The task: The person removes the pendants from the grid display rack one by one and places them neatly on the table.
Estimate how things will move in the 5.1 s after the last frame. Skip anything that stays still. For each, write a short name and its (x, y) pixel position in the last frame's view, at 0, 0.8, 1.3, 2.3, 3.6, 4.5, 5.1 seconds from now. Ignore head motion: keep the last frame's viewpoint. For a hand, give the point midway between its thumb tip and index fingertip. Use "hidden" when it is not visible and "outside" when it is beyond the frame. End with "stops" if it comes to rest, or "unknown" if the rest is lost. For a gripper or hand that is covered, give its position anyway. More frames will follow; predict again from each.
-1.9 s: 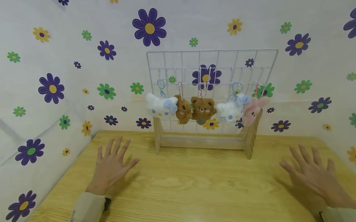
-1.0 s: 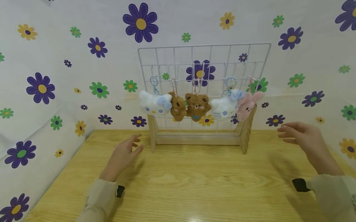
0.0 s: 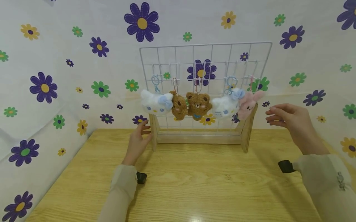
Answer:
pink bunny plush pendant: (248, 105) (248, 105) (248, 105) (248, 106) (255, 107) (261, 124) (264, 140)
right hand: (268, 109) (266, 98) (264, 89) (251, 81) (261, 78) (268, 97) (271, 113)

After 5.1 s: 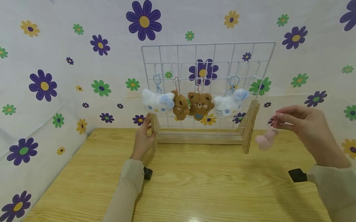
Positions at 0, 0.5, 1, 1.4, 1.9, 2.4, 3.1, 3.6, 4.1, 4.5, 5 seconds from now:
pink bunny plush pendant: (266, 141) (269, 150) (272, 160) (272, 170) (274, 183) (271, 189) (268, 175) (265, 175) (255, 175) stops
right hand: (274, 113) (277, 124) (277, 136) (278, 147) (281, 159) (277, 158) (267, 145) (257, 146) (248, 150) (251, 143) (253, 123)

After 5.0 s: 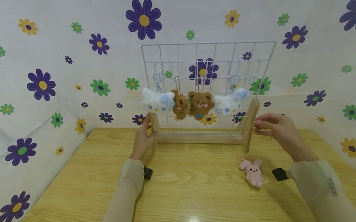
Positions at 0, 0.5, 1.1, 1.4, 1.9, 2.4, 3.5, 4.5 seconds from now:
white cat plush pendant: (230, 103) (230, 103) (230, 103) (230, 103) (230, 103) (228, 104) (231, 108) (234, 124)
right hand: (254, 122) (248, 107) (245, 93) (243, 89) (238, 85) (235, 83) (240, 83) (242, 100)

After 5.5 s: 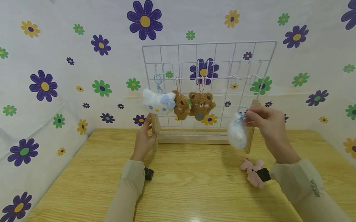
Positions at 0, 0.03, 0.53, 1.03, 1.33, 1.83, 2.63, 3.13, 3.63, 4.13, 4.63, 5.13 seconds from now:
white cat plush pendant: (238, 134) (238, 134) (238, 139) (238, 149) (240, 154) (241, 170) (231, 170) (229, 165) (229, 165) (227, 161) stops
right hand: (244, 112) (244, 112) (247, 118) (248, 127) (249, 132) (252, 146) (238, 151) (237, 152) (241, 152) (235, 144) (229, 125) (224, 114)

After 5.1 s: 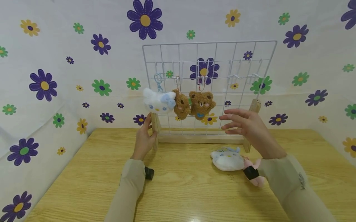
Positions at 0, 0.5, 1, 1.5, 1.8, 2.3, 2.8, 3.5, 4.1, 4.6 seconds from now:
brown bear plush pendant: (202, 104) (202, 104) (202, 104) (202, 104) (202, 104) (202, 104) (202, 104) (200, 107) (202, 111) (204, 113)
right hand: (224, 114) (217, 105) (214, 98) (212, 91) (211, 90) (210, 86) (207, 84) (203, 84) (205, 84) (206, 85)

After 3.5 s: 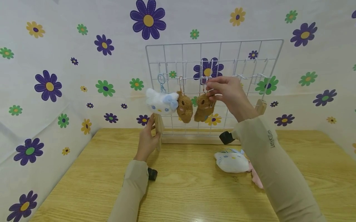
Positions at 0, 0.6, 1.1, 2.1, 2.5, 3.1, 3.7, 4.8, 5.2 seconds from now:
brown bear plush pendant: (204, 108) (206, 112) (208, 114) (216, 124) (215, 129) (215, 137) (213, 143) (208, 154) (206, 160)
right hand: (207, 84) (208, 84) (210, 85) (218, 103) (221, 110) (222, 113) (219, 116) (209, 126) (205, 131)

